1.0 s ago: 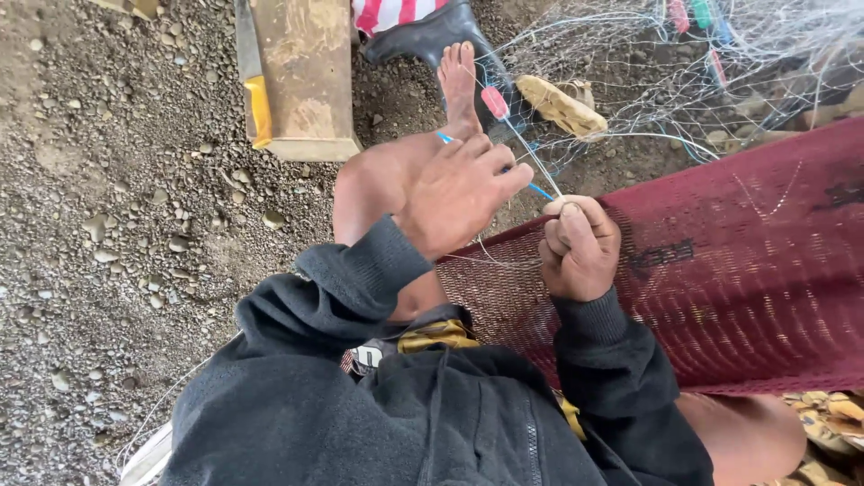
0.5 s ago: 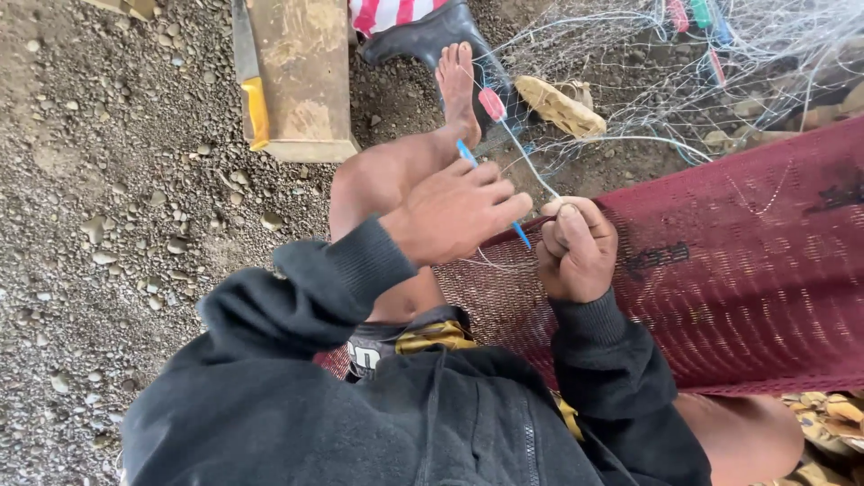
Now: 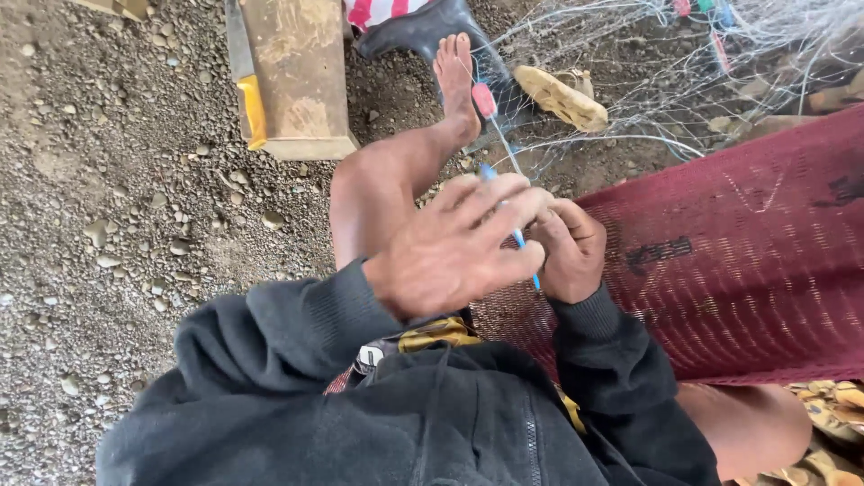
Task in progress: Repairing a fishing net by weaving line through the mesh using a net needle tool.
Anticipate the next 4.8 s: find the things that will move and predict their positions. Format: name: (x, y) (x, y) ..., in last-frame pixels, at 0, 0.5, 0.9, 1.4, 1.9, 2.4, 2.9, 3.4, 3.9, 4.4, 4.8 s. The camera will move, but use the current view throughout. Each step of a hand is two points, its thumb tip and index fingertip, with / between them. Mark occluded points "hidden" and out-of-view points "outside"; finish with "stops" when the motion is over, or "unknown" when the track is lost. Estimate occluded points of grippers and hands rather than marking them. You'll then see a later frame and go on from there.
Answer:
blue net needle: (513, 227) (437, 232) (478, 345) (396, 270) (532, 368) (473, 226) (519, 227) (475, 266) (529, 246) (489, 233) (359, 157)
white net rope with pink float: (506, 146) (504, 166) (502, 175) (504, 158) (485, 159) (500, 156) (495, 153) (500, 168) (511, 174) (497, 169) (494, 183)
left hand: (529, 270)/(535, 263) (432, 251)/(439, 242) (504, 338)/(525, 333) (426, 254)/(442, 235) (575, 400)/(598, 400) (477, 236)/(489, 219) (526, 227)/(532, 207) (467, 252)/(492, 245) (521, 244)/(523, 211) (493, 233)/(509, 227) (352, 151)/(348, 135)
right hand: (545, 212)/(530, 214) (528, 218)/(513, 220) (519, 222)/(504, 223) (522, 209)/(501, 203) (499, 227)/(501, 208) (559, 220)/(518, 237) (558, 235)/(531, 264) (555, 231)/(519, 254) (564, 242)/(531, 267) (535, 250)/(512, 265) (535, 259)/(519, 271)

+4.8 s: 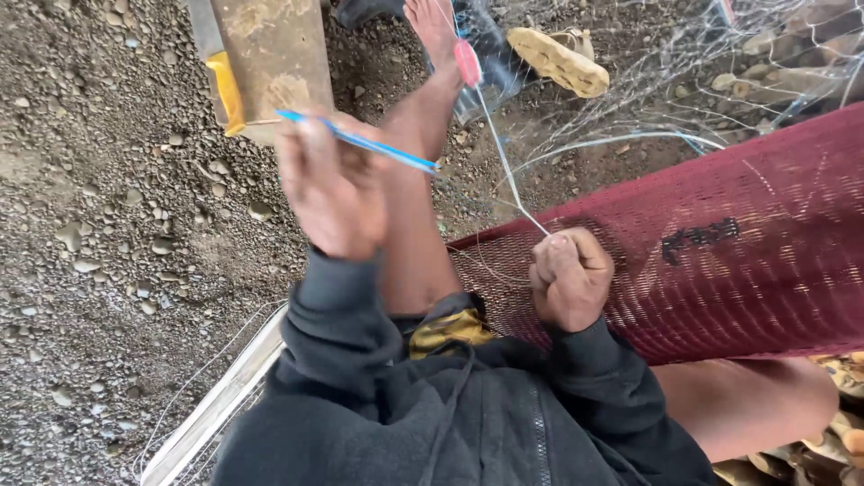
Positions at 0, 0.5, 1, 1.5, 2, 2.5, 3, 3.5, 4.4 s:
blue net needle: (356, 140) (441, 277) (326, 256) (376, 276) (609, 370) (596, 378) (613, 408) (538, 278) (556, 223)
white net rope with pink float: (504, 159) (519, 137) (506, 146) (514, 153) (520, 145) (503, 146) (500, 142) (549, 141) (523, 145)
left hand: (348, 133)/(342, 115) (418, 245)/(439, 242) (320, 240)/(345, 241) (387, 287)/(391, 272) (592, 382)/(589, 366) (593, 394)/(586, 390) (610, 422)/(624, 446) (523, 286)/(528, 288) (540, 234)/(548, 207)
right hand: (553, 239)/(536, 254) (581, 226)/(558, 253) (602, 200)/(583, 240) (599, 232)/(575, 266) (558, 264)/(536, 214) (530, 231)/(529, 193) (540, 211)/(540, 196) (634, 203)/(586, 218) (612, 214)/(563, 242)

